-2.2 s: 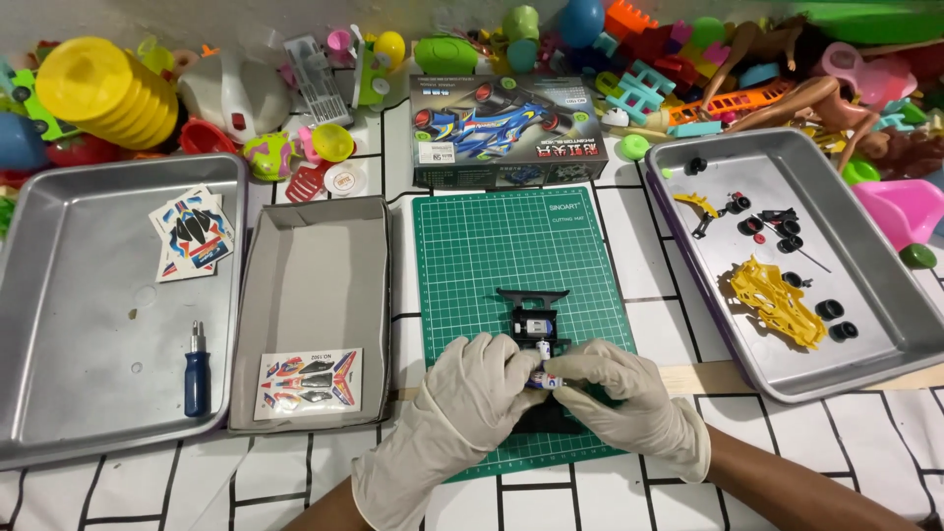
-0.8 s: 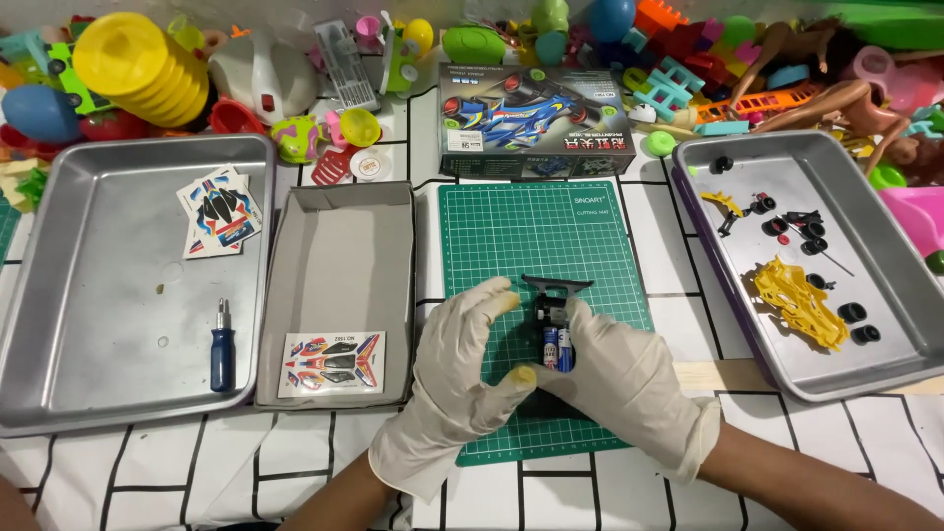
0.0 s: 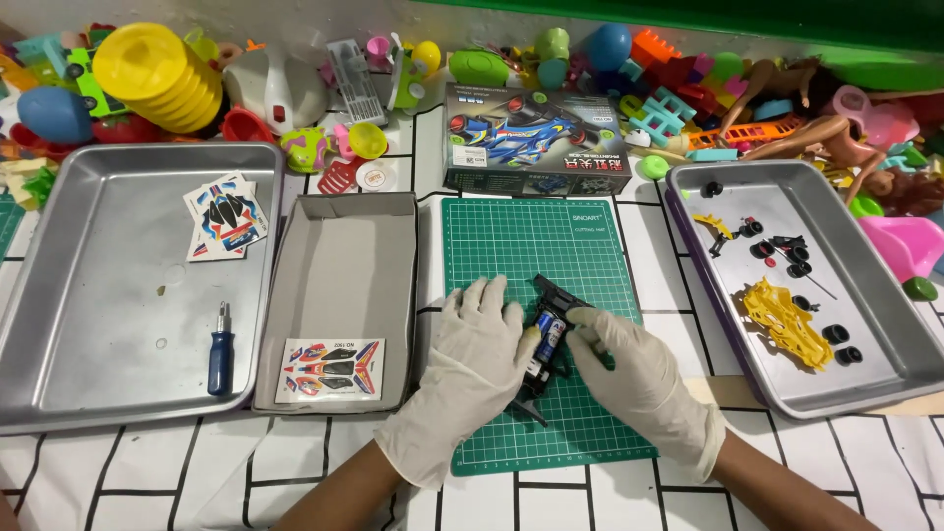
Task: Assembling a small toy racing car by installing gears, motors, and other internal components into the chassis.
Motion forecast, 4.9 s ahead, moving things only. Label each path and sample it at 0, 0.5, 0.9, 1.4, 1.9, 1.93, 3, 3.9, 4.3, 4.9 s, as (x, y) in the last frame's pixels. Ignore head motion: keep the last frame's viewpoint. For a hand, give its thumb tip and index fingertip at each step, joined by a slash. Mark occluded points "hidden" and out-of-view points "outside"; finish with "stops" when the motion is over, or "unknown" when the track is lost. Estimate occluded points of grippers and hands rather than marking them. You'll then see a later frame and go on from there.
black toy car chassis: (544, 348) (548, 326) (558, 360) (549, 367) stops
blue AA battery: (541, 330) (542, 320) (549, 355) (542, 363) (542, 365) (541, 365) (543, 365) (542, 361) (539, 358) (539, 353)
blue AA battery: (553, 338) (554, 324) (564, 354) (557, 361) (555, 365) (555, 365) (557, 366) (557, 360) (554, 356) (554, 348)
left hand: (539, 327)/(517, 314) (536, 316)/(542, 301) (538, 324)/(519, 348) (525, 337)/(494, 359) (528, 336)/(501, 361) (527, 336)/(500, 361) (533, 334)/(502, 361) (532, 329)/(510, 356) (525, 330)/(491, 363) (553, 373)/(542, 313)
right hand: (575, 336)/(574, 315) (573, 342)/(585, 310) (565, 351)/(573, 325) (556, 358)/(562, 325) (556, 357)/(561, 335) (556, 357)/(561, 336) (555, 358)/(563, 333) (555, 357)/(561, 326) (558, 356)/(554, 328) (558, 360)/(562, 318)

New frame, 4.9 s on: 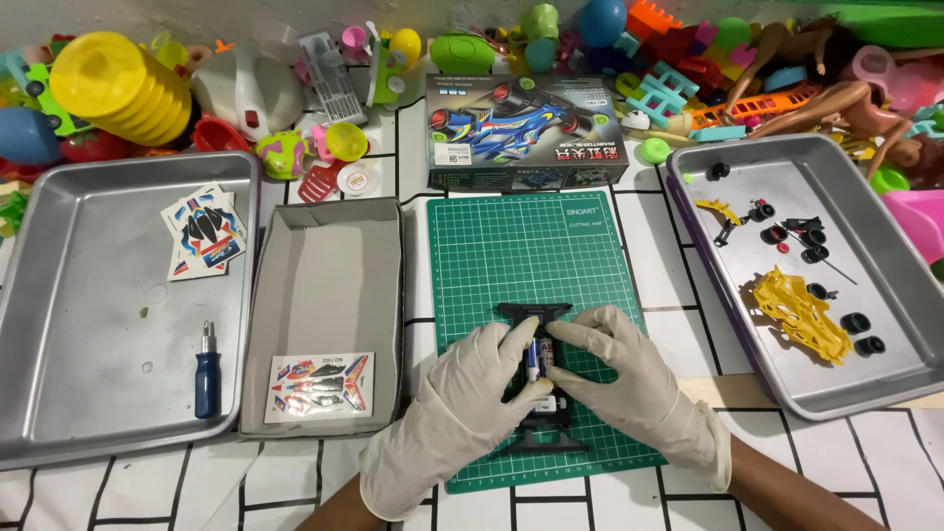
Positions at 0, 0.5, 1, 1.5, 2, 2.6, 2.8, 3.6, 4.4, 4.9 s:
black toy car chassis: (540, 378) (542, 380) (546, 389) (544, 399) stops
blue AA battery: (531, 361) (535, 367) (532, 365) (539, 356) (538, 356) (542, 351) (545, 355) (522, 375) (190, 376) (165, 371)
left hand: (546, 382)/(532, 320) (562, 401)/(533, 340) (539, 367)/(529, 346) (540, 366)/(539, 343) (542, 363)/(544, 342) (546, 363)/(538, 322) (548, 368)/(545, 323) (526, 376)/(531, 354) (186, 359)/(185, 341) (178, 364)/(189, 350)
right hand: (550, 369)/(551, 327) (548, 384)/(547, 335) (553, 367)/(550, 354) (551, 376)/(551, 335) (557, 371)/(553, 327) (556, 374)/(556, 320) (552, 379)/(557, 329) (562, 397)/(570, 347) (555, 414)/(543, 342) (553, 414)/(540, 340)

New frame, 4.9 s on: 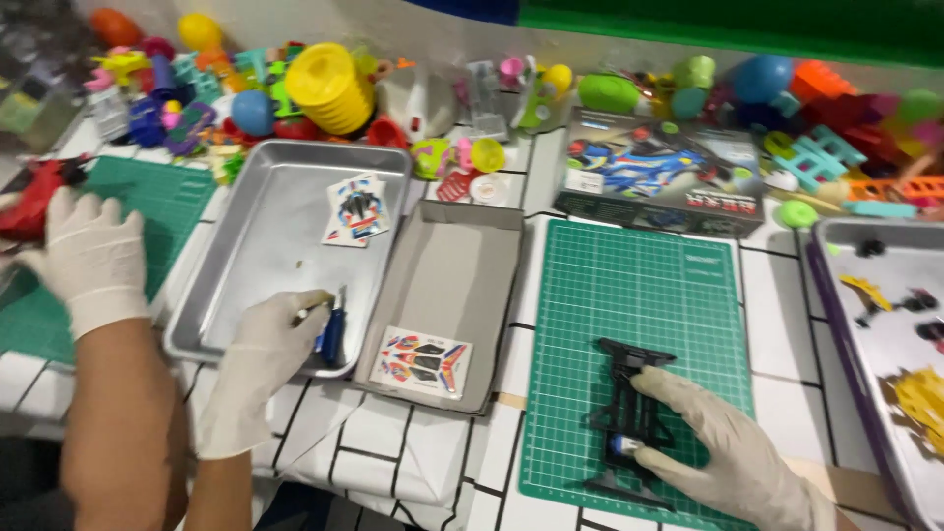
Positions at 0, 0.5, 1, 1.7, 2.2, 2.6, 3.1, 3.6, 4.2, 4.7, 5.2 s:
black toy car chassis: (630, 420) (630, 420) (633, 399) (648, 402) (632, 413) stops
left hand: (320, 311)/(328, 302) (527, 369)/(516, 357) (637, 377)/(618, 352) (629, 373)/(630, 342) (619, 372)/(592, 365) (502, 273)/(492, 289) (452, 266)/(421, 221) (453, 269)/(431, 221) (441, 222)/(429, 190) (447, 203)/(440, 195) (414, 205)/(425, 189)
right hand: (635, 451)/(637, 375) (684, 395)/(708, 382) (682, 401)/(691, 378) (703, 404)/(702, 385) (680, 407)/(675, 364) (683, 419)/(706, 385) (672, 405)/(667, 364) (670, 408)/(669, 362) (672, 408)/(671, 361) (671, 407)/(682, 360) (670, 405)/(680, 360)

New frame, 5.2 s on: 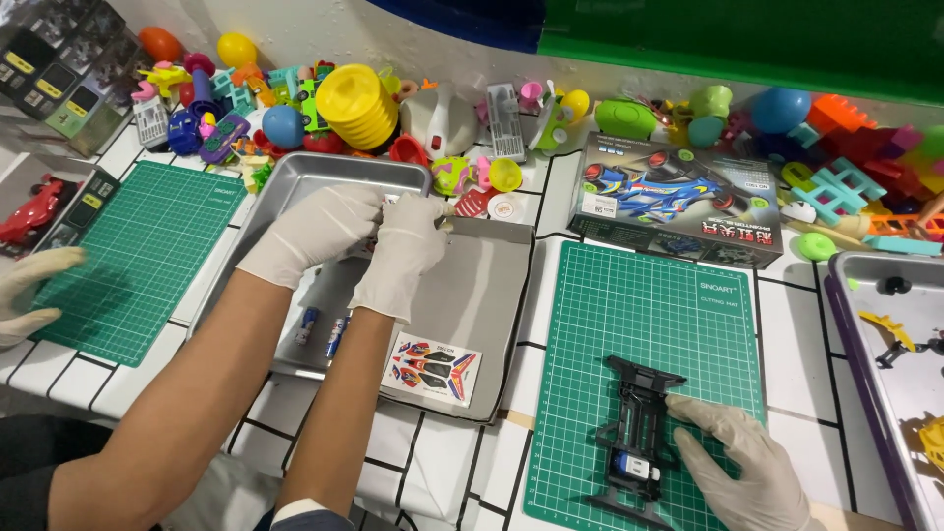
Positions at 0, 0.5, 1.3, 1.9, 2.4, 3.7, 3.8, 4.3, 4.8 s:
open gray cardboard box: (462, 320) (462, 320) (462, 320) (462, 320) (462, 320) (419, 298) (412, 293) (513, 335) (512, 327)
left hand: (430, 226)/(442, 210) (468, 224)/(453, 219) (439, 241)/(447, 246) (516, 289)/(520, 296) (553, 376)/(541, 381) (424, 413)/(422, 416) (415, 418)/(416, 419) (414, 441)/(409, 448) (398, 424)/(400, 437)
right hand: (680, 440)/(691, 394) (681, 438)/(688, 394) (679, 436)/(677, 405) (680, 441)/(719, 416) (680, 445)/(708, 417) (683, 442)/(694, 400) (684, 443)/(703, 399) (685, 440)/(676, 412) (682, 441)/(674, 410)

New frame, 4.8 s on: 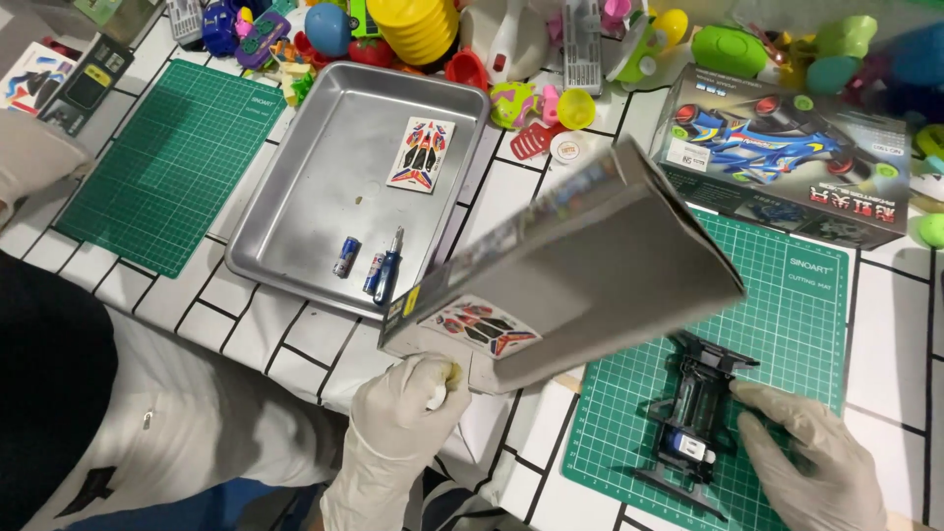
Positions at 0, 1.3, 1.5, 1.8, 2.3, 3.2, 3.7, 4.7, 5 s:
open gray cardboard box: (568, 280) (512, 254) (518, 246) stops
left hand: (439, 368)/(441, 383) (466, 344)/(468, 342) (530, 356)/(531, 353) (601, 356)/(599, 366) (735, 418)/(740, 430) (754, 432)/(790, 419) (624, 297)/(686, 288) (733, 465)/(731, 347) (716, 486)/(710, 350)
right hand: (743, 424)/(741, 391) (741, 422)/(779, 402) (752, 425)/(808, 411) (761, 419)/(782, 404) (772, 437)/(795, 404) (803, 422)/(810, 386) outside outside outside

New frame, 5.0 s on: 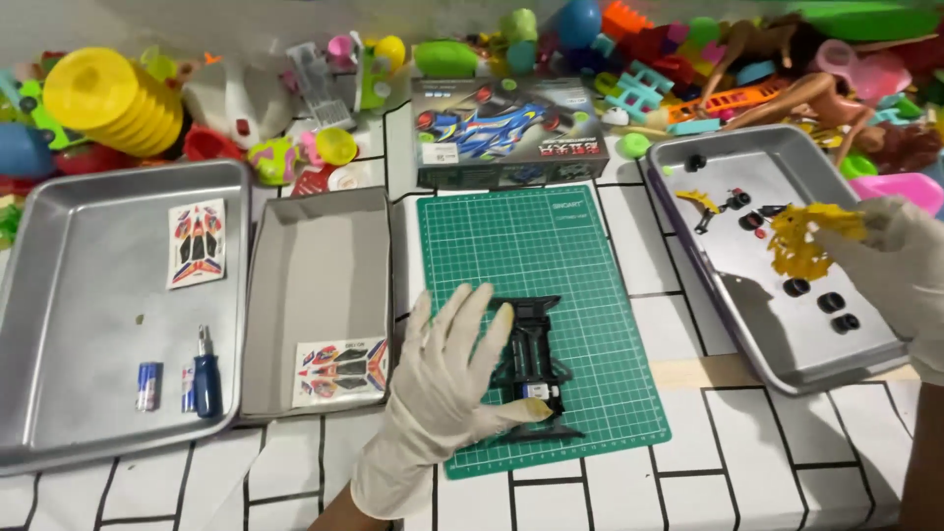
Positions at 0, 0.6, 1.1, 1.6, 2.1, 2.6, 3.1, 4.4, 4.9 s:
black toy car chassis: (533, 366) (533, 366) (533, 366) (533, 366) (531, 365) (547, 352) (543, 356) stops
yellow toy car body shell: (808, 236) (737, 256) (741, 258) (730, 250) stops
left hand: (553, 418)/(507, 310) (553, 436)/(510, 303) (550, 420)/(508, 302) (530, 388)/(469, 291) (516, 357)/(483, 296) (531, 345)/(499, 266) (530, 323)/(530, 320) (529, 324)/(529, 323) (532, 332)/(532, 289)
right hand: (820, 229)/(842, 217) (769, 297)/(755, 248) (757, 285)/(755, 262) (814, 242)/(809, 227) (855, 261)/(828, 260) (797, 252)/(793, 252) (573, 316)/(561, 290) (576, 326)/(577, 310) (574, 321)/(557, 314)

